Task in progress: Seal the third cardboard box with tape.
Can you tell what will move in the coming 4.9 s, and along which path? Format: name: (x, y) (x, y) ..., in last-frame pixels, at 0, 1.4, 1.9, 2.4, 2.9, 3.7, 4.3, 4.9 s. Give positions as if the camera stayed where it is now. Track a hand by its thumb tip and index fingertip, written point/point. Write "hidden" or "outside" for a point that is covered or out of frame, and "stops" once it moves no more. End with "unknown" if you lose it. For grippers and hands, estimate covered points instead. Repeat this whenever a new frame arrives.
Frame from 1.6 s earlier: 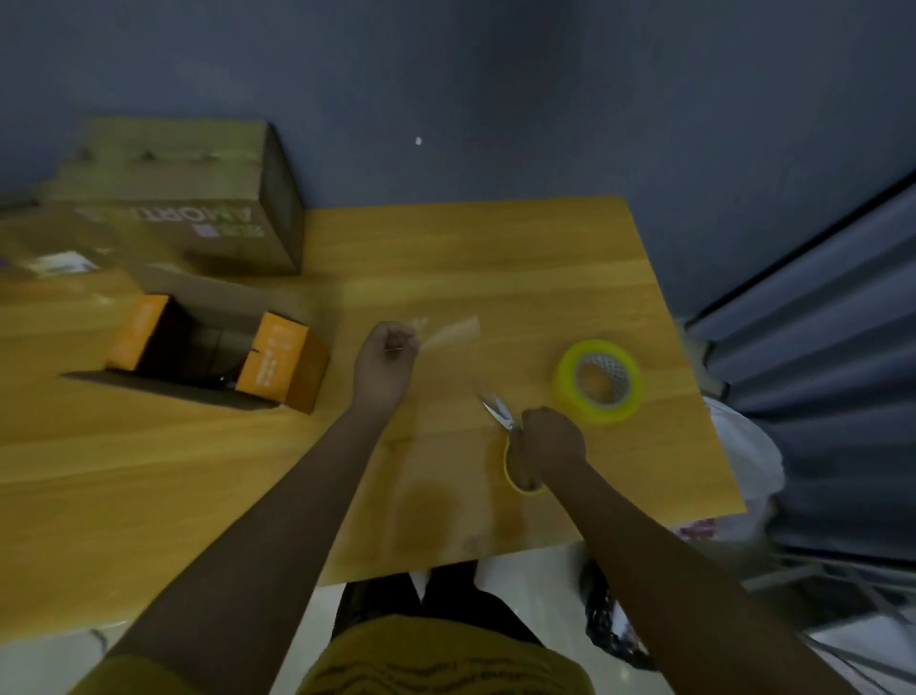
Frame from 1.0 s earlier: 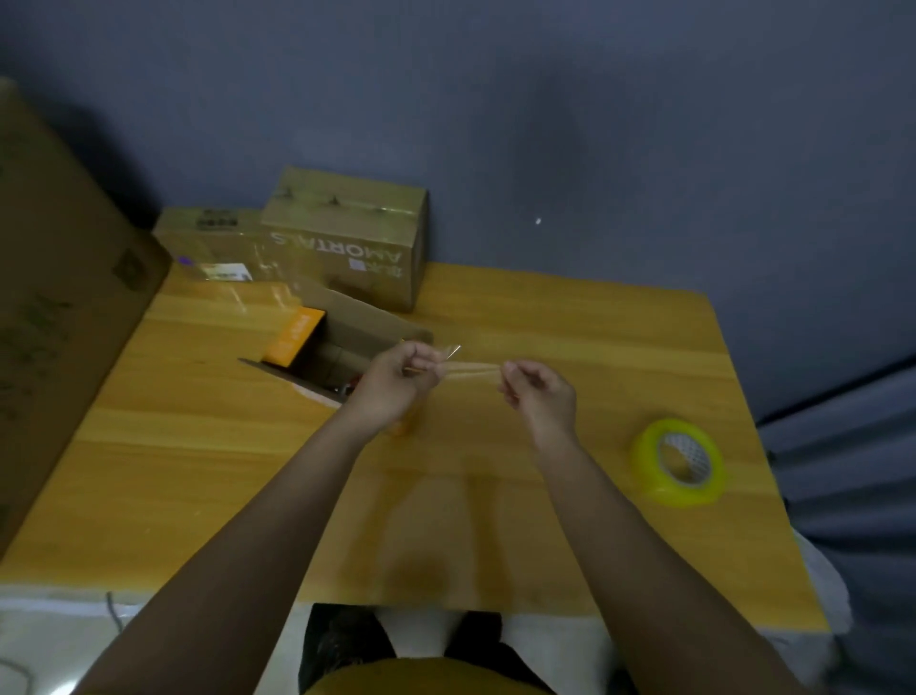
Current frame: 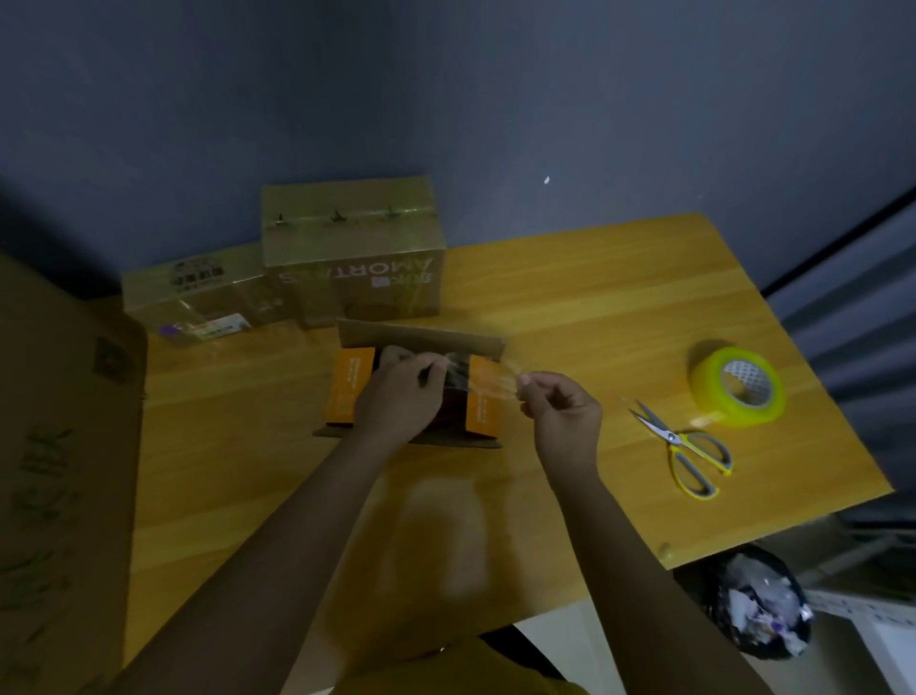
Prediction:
short strip of clear tape: (484, 378) (482, 390) (478, 390) (472, 391) (469, 393) (459, 390) hidden hidden
left hand: (441, 355)/(447, 356) (457, 370)/(452, 383) (453, 368)/(449, 377) (453, 365)/(450, 369) (451, 367)/(447, 371) (448, 365)/(442, 371) (455, 366)/(448, 373) (477, 375)/(474, 379)
right hand: (525, 380)/(523, 382) (507, 387)/(503, 396) (500, 388)/(496, 395) (491, 386)/(499, 397) (483, 386)/(502, 399) (488, 383)/(466, 380) (461, 397)/(483, 389) (473, 410)/(496, 398)

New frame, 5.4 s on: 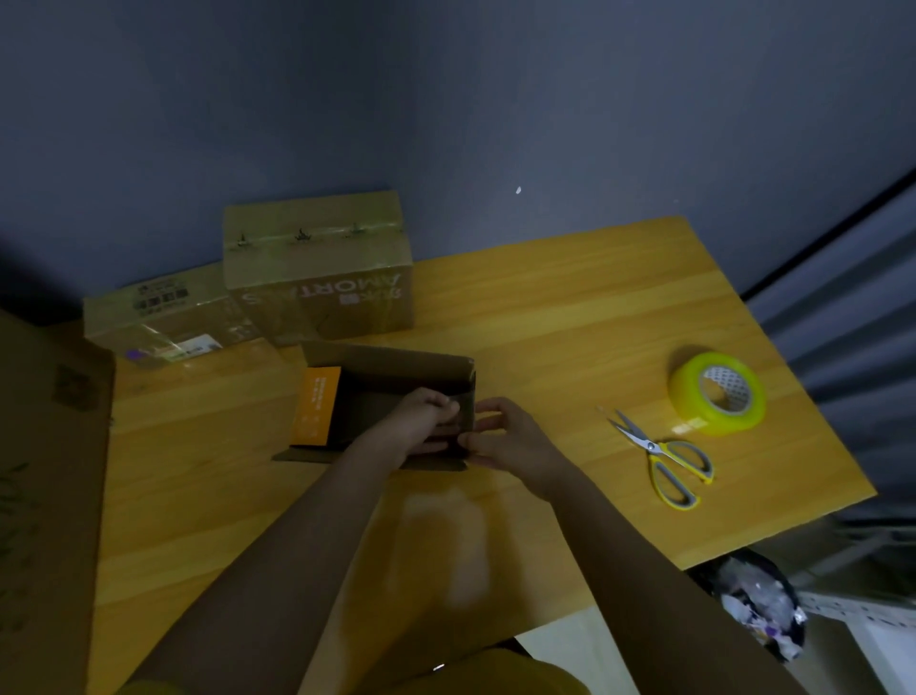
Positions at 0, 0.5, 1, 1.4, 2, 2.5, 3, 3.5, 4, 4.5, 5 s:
orange cardboard box: (381, 407) (381, 407) (379, 397) (383, 387) (385, 389) (391, 392) (400, 391) (402, 399) (386, 397) (384, 411) (396, 402)
left hand: (457, 403)/(455, 400) (462, 416)/(459, 395) (483, 417)/(480, 426) (430, 440)/(438, 454) (436, 456)/(415, 469) (436, 464)/(424, 434) (423, 506)/(405, 472) (404, 485)/(408, 483) (408, 476)/(392, 420) (350, 396)/(326, 350) (365, 414)/(349, 374)
right hand: (457, 434)/(468, 409) (460, 439)/(468, 412) (486, 439)/(466, 408) (455, 436)/(435, 408) (430, 448)/(440, 447) (422, 464)/(413, 438) (447, 475)/(446, 458) (457, 471)/(439, 456) (436, 470)/(416, 427) (431, 399)/(429, 347) (398, 461)/(378, 361)

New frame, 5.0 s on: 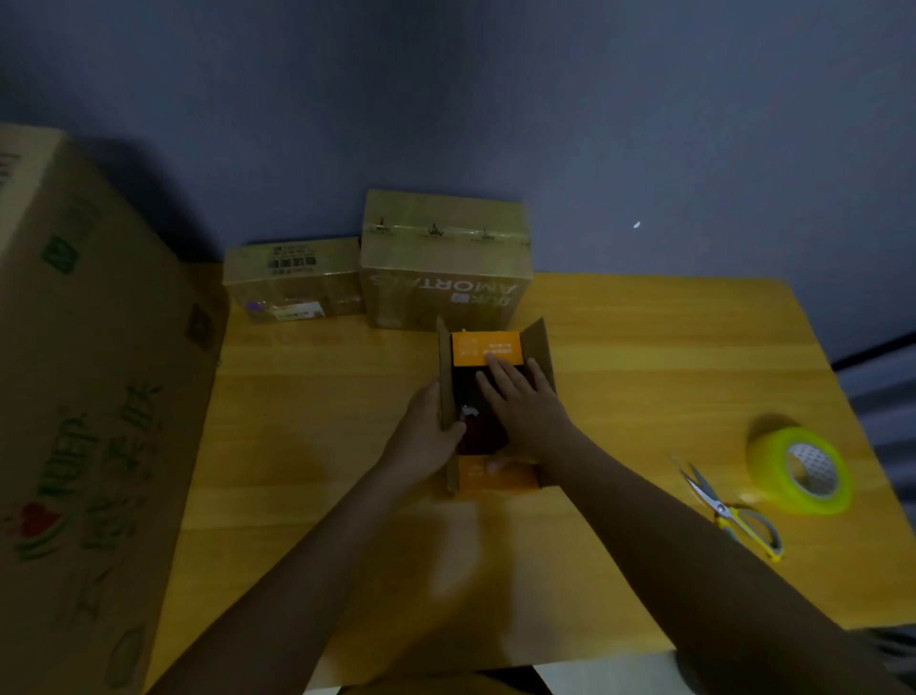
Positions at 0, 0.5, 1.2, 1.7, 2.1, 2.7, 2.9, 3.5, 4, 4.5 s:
left hand: (466, 414)/(454, 372) (505, 413)/(484, 367) (484, 407)/(486, 370) (503, 397)/(498, 358) (502, 408)/(497, 352) (501, 402)/(499, 354) (503, 400)/(499, 354) (549, 401)/(553, 357) (766, 467)/(746, 432) (772, 492)/(740, 463)
right hand: (483, 465)/(481, 365) (542, 390)/(570, 334) (502, 430)/(503, 387) (504, 433)/(507, 392) (500, 439)/(523, 396) (488, 456)/(511, 415) (487, 456)/(510, 415) (623, 474)/(651, 435) (807, 509)/(826, 468) (785, 498)/(781, 460)

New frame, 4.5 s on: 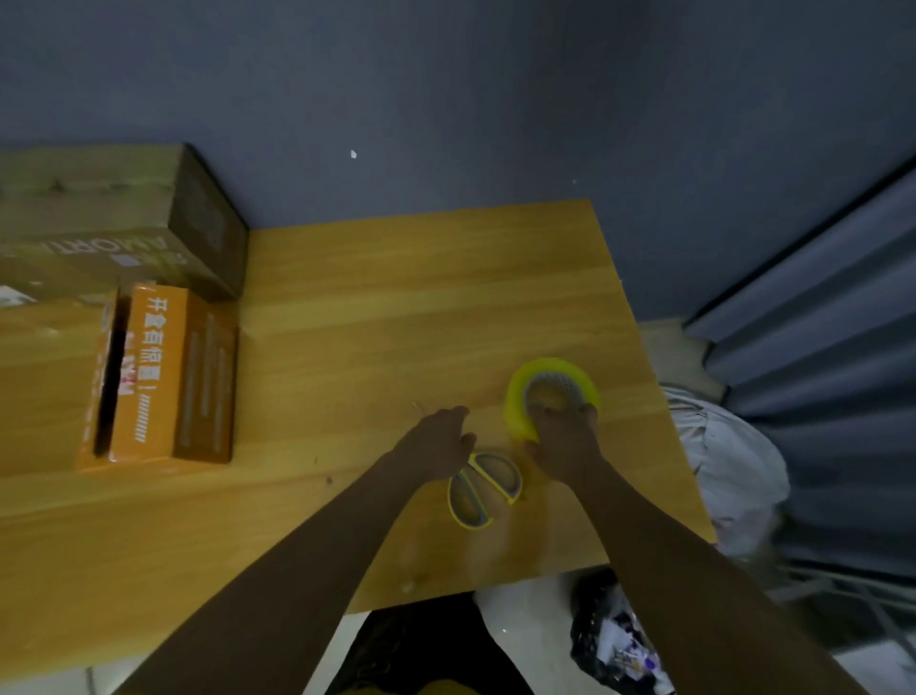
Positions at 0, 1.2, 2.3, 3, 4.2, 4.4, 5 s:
orange cardboard box: (157, 380) (157, 380) (157, 380) (157, 380) (154, 388) (181, 390) (219, 400)
yellow tape roll: (552, 400) (420, 356) (95, 353) (165, 365) (263, 395) (260, 387) (230, 337)
left hand: (474, 430)/(464, 403) (346, 320)/(359, 324) (31, 300)/(35, 309) (9, 250)/(29, 261) (105, 338)/(149, 297) (148, 344)/(185, 315) (148, 382)/(138, 350)
right hand: (522, 435)/(528, 395) (423, 405)/(427, 349) (33, 414)/(77, 349) (93, 333)/(158, 312) (222, 343)/(243, 338) (216, 332)/(238, 330) (145, 295)/(171, 287)

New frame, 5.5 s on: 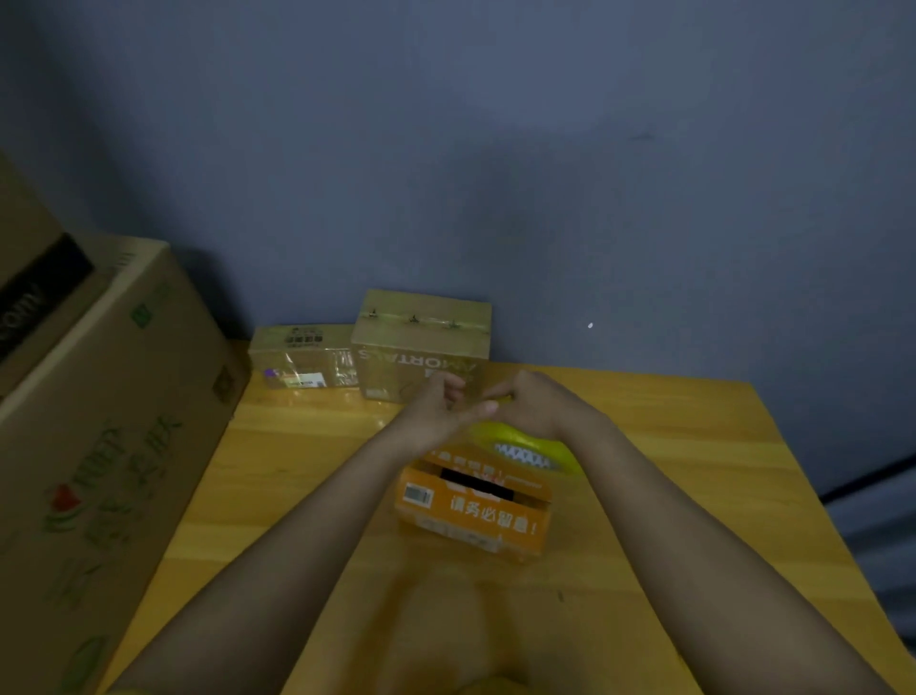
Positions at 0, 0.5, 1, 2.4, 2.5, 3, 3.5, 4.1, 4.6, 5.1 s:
yellow tape roll: (524, 446) (516, 424) (569, 404) (486, 463) stops
left hand: (491, 400)/(468, 383) (504, 337)/(500, 342) (436, 293)/(434, 299) (381, 443)/(378, 451) (389, 449)/(387, 459) (392, 452)/(392, 457) (387, 448)/(388, 451) (403, 459)/(403, 465) (406, 484)/(399, 464) (425, 439)/(426, 439)
right hand: (476, 406)/(471, 403) (507, 457)/(518, 391) (539, 404)/(566, 355) (468, 468)/(493, 436) (463, 461)/(494, 438) (469, 444)/(496, 438) stops

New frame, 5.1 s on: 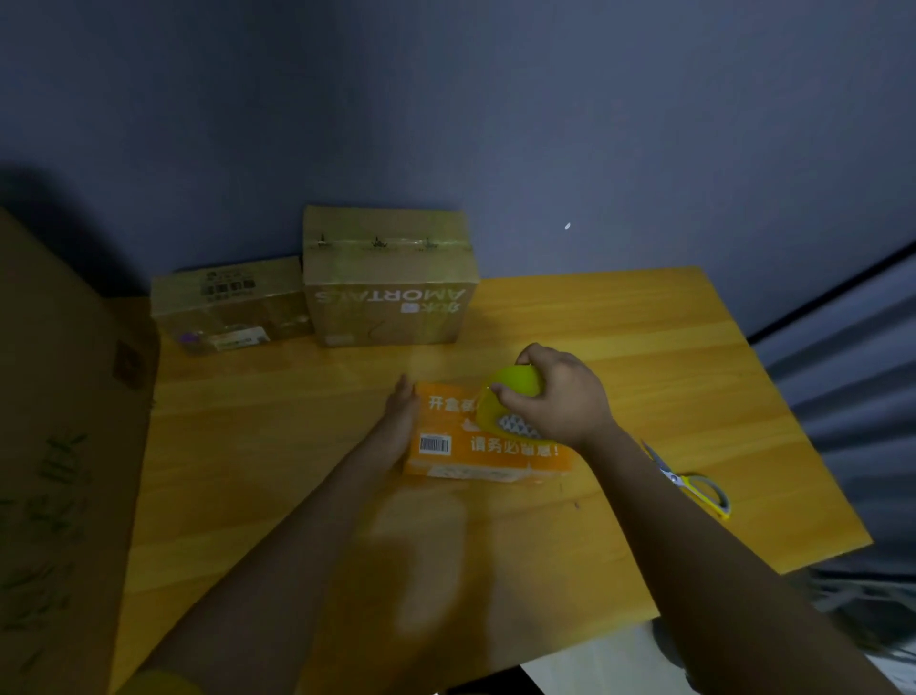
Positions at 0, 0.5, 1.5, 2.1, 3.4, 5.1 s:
orange cardboard box: (487, 431) (496, 433) (494, 429) (501, 427) (508, 426) (520, 427)
yellow tape roll: (515, 403) (535, 405) (617, 429) (603, 431) (645, 439) (640, 435)
yellow-handled scissors: (686, 484) (686, 484) (686, 484) (686, 484) (686, 484) (618, 381)
left hand: (426, 388)/(421, 385) (461, 475)/(442, 378) (454, 471)/(437, 376) (486, 462)/(437, 375) (549, 414)/(529, 380) (577, 424)/(545, 386)
right hand: (493, 384)/(521, 374) (528, 390)/(541, 399) (558, 406)/(596, 413) (556, 413)/(580, 415) (610, 400)/(618, 407) (654, 413)/(631, 370)

